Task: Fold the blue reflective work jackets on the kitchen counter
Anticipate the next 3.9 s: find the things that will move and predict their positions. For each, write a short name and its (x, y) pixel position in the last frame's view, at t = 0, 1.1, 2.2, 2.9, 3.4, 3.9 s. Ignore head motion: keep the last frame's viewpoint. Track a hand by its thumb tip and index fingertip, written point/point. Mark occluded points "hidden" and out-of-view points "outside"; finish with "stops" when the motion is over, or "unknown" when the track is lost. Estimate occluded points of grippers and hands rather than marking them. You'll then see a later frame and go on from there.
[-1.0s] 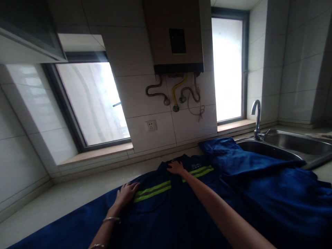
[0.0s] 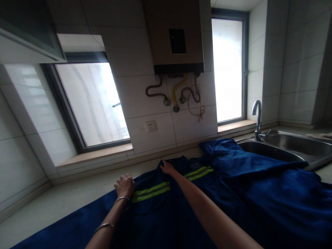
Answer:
left hand: (130, 179)/(129, 178) (155, 181)/(160, 171) (178, 179)/(174, 173) (178, 181)/(174, 174) (178, 181)/(174, 174) (169, 183)/(170, 175)
right hand: (161, 165)/(162, 161) (192, 159)/(192, 159) (178, 167)/(180, 162) (165, 169)/(166, 165) (173, 176)/(176, 170) (174, 186)/(176, 175)

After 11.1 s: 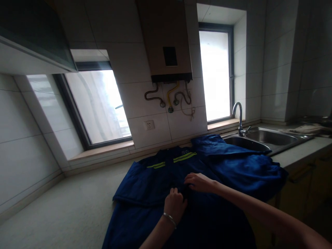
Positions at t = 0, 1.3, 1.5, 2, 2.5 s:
left hand: (184, 198)/(181, 200) (169, 196)/(176, 187) (172, 198)/(177, 189) (174, 199)/(180, 188) (186, 218)/(192, 198)
right hand: (191, 187)/(185, 186) (189, 203)/(185, 203) (190, 206)/(188, 207) (195, 208)/(190, 211) (198, 197)/(192, 197)

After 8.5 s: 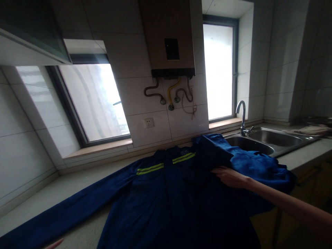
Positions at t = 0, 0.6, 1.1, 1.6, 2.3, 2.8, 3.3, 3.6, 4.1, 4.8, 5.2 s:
blue work jacket with reflective stripes: (175, 199) (175, 200) (175, 204) (176, 206) (175, 206) (176, 209) stops
right hand: (222, 178)/(215, 181) (201, 187)/(189, 177) (200, 193)/(191, 189) (201, 212)/(193, 214) (194, 218)/(194, 226) (182, 244)/(181, 245) outside (189, 243)/(177, 234) (192, 238)/(182, 230) (194, 224)/(183, 221) (190, 229)/(175, 201)

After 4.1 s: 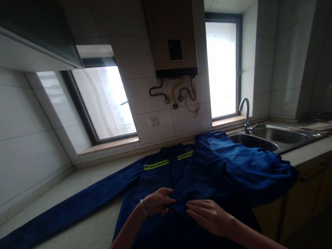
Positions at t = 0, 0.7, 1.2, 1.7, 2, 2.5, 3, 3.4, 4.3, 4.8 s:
left hand: (176, 201)/(176, 193) (174, 190)/(173, 177) (174, 185)/(176, 174) (151, 177)/(152, 171) (146, 180)/(147, 175) (152, 179)/(153, 176) (159, 175)/(160, 174) (145, 173)/(153, 177) unknown
right hand: (196, 219)/(187, 212) (198, 208)/(188, 205) (194, 213)/(180, 188) unknown

